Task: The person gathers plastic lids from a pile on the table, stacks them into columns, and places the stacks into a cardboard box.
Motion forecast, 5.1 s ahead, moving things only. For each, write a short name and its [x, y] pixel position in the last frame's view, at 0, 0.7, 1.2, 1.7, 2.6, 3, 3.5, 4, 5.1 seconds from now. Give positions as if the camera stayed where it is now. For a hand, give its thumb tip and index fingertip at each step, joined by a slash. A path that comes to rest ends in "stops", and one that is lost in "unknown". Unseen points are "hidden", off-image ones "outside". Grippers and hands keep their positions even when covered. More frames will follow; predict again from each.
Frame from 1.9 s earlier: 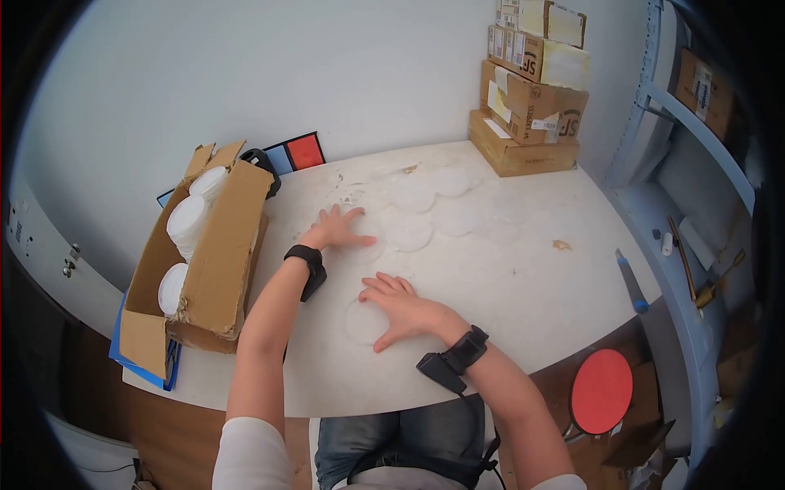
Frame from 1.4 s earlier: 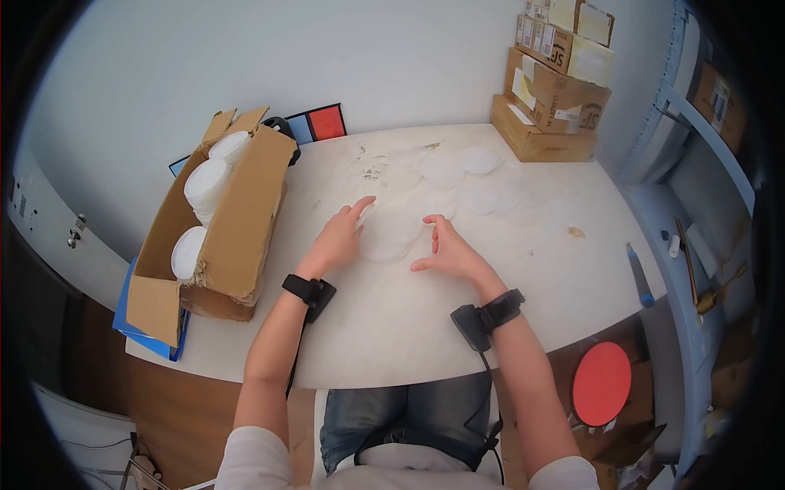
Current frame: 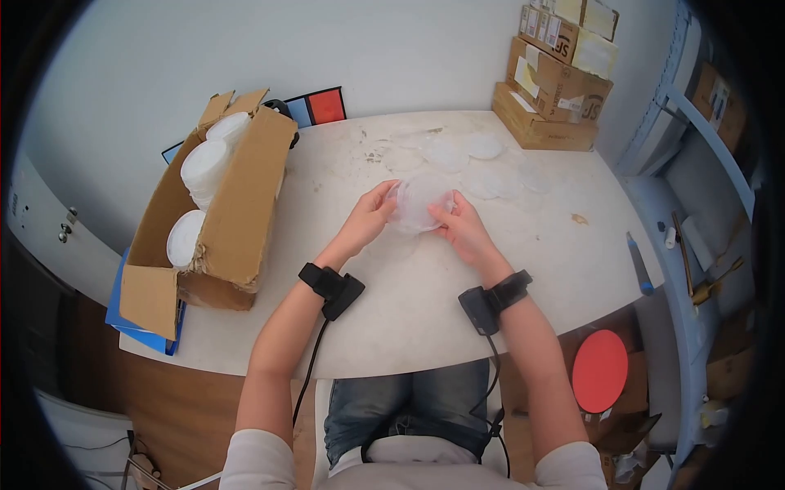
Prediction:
stack of translucent plastic lids: [422, 203] [442, 189] [449, 191] [427, 215] [492, 197] [486, 188] [475, 190] [457, 199] [418, 190]
left hand: [394, 199]/[397, 180] [381, 197]/[382, 191] [391, 226]/[387, 178] [402, 205]/[403, 185] [435, 189]/[423, 166] [461, 191]/[478, 177] [461, 198]/[472, 169] [446, 179]/[438, 170] [413, 184]/[420, 182]
right hand: [433, 202]/[429, 194] [452, 191]/[439, 184] [455, 190]/[450, 180] [445, 201]/[432, 193] [501, 185]/[508, 183] [506, 174]/[484, 175] [498, 171]/[477, 173] [450, 212]/[456, 180] [517, 185]/[534, 174]

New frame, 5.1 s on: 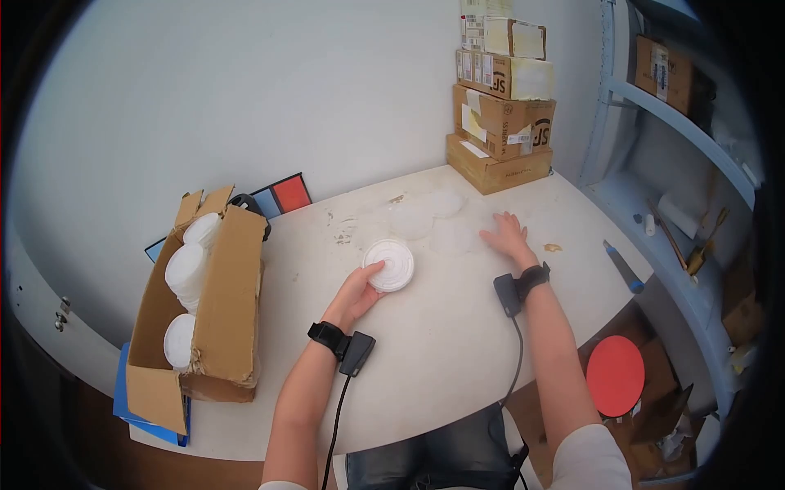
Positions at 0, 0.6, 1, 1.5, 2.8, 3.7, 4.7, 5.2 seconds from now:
translucent round plastic lid: [454, 236] [476, 238] [420, 248] [414, 256] hidden hidden hidden hidden
left hand: [382, 260]/[390, 256] [383, 258]/[395, 252] [383, 257]/[390, 246] [374, 253]/[372, 240] [385, 261]/[381, 239] [390, 267]/[383, 240] [374, 246]/[385, 240] [392, 266]/[385, 241]
right hand: [485, 233]/[498, 217] [477, 233]/[483, 226] [426, 252]/[429, 252] [415, 258]/[415, 255] [444, 226]/[438, 234] [482, 226]/[490, 224] [397, 241]/[396, 237] [398, 242]/[396, 208]

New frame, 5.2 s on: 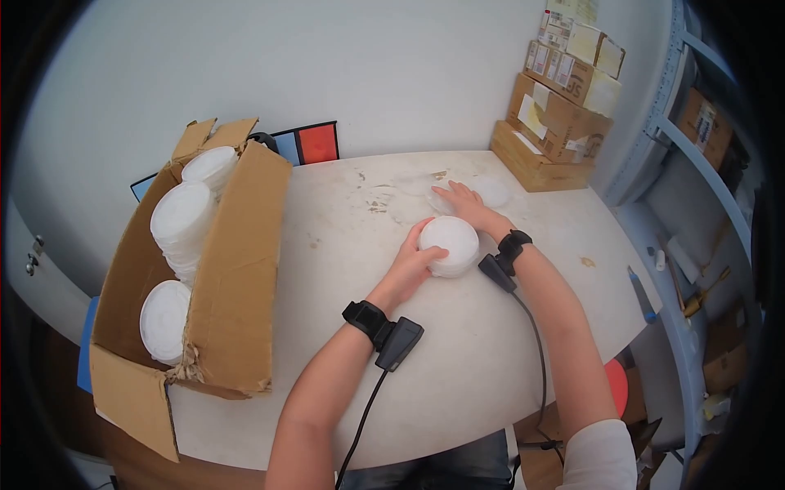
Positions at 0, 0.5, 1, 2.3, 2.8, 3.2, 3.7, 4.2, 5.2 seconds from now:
translucent round plastic lid: [449, 200] [513, 183] [491, 265] hidden hidden hidden hidden hidden hidden
right hand: [440, 222]/[442, 184] [519, 196]/[517, 173] [481, 246]/[482, 235] [484, 257]/[495, 232] [503, 218]/[492, 223] [471, 226]/[476, 228] [422, 221]/[417, 198] [432, 162]/[435, 160] [439, 183]/[432, 166]

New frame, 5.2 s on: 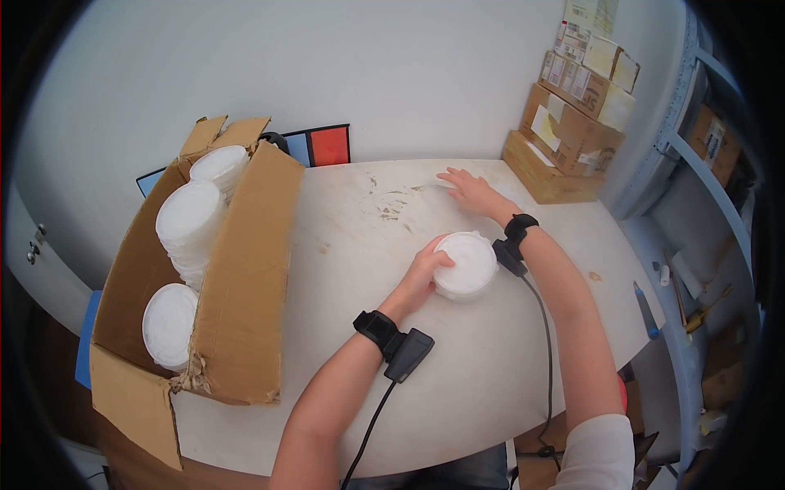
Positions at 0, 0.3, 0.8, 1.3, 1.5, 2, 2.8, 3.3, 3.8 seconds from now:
stack of translucent plastic lids: [465, 265] [464, 266] [464, 265] [434, 240] [436, 242] [440, 242] stops
translucent round plastic lid: [506, 199] [506, 199] [499, 192] [507, 263] [502, 278] [495, 277] [500, 275] [498, 274] [504, 253]
left hand: [450, 261]/[461, 237] [451, 262]/[463, 237] [451, 261]/[460, 237] [416, 234]/[429, 225] [419, 234]/[432, 226] [423, 236]/[436, 227] stops
right hand: [452, 192]/[445, 174] [438, 210]/[440, 190] [504, 190]/[505, 191] [521, 265]/[508, 250] [553, 250]/[547, 233] [502, 300]/[500, 262] [511, 282]/[507, 266] [517, 286]/[509, 271] [519, 267]/[513, 248]

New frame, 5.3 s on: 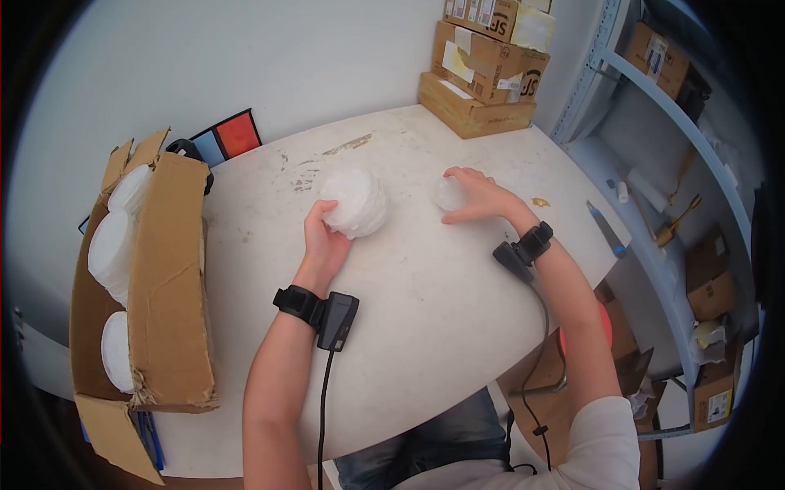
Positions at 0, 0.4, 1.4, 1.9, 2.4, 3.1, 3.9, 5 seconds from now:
stack of translucent plastic lids: [353, 202] [354, 201] [355, 202] [354, 202] [372, 205] [372, 203] [372, 200] [365, 197]
translucent round plastic lid: [453, 195] [435, 190] [422, 202] [445, 182] [421, 162] [427, 204] [408, 260] hidden
left hand: [332, 198]/[347, 188] [331, 198]/[347, 188] [334, 199]/[349, 188] [332, 198]/[347, 188] [365, 205]/[352, 178] [432, 259]/[407, 164] [414, 291]/[434, 235] [351, 189]/[331, 182]
right hand: [453, 220]/[449, 177] [444, 216]/[431, 171] [435, 227]/[415, 184] [448, 204]/[445, 162] [413, 192]/[406, 138] [446, 199]/[410, 179] [400, 305]/[388, 221] [374, 176]/[377, 161]

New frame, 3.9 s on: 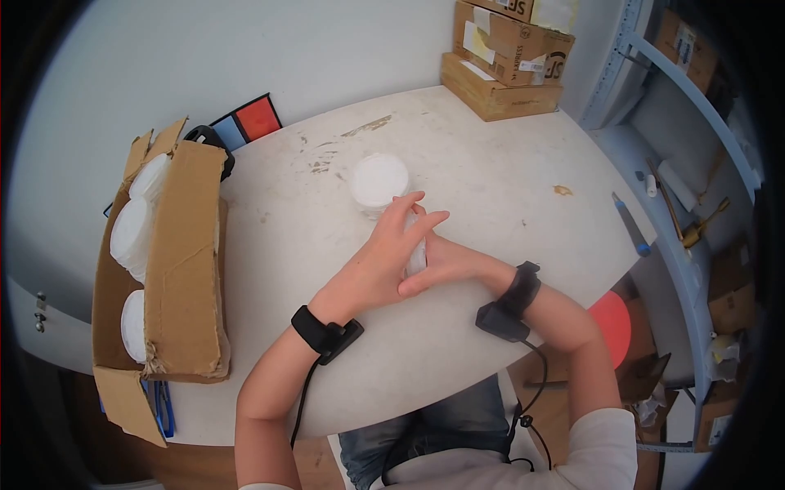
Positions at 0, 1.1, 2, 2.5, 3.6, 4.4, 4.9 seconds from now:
stack of translucent plastic lids: [380, 184] [380, 180] [370, 169] [371, 179] [107, 294] [122, 305] [129, 314]
left hand: [420, 277]/[440, 222] [363, 172]/[345, 165] [369, 196]/[344, 151] [369, 209]/[345, 152] [82, 285]/[104, 277] [80, 270]/[116, 279] [105, 222]/[133, 245]
right hand: [402, 291]/[399, 204] [388, 159]/[391, 144] [373, 200]/[379, 140] [377, 215]/[380, 149] [427, 137]/[415, 81] [426, 155]/[416, 126] [423, 162]/[416, 134]

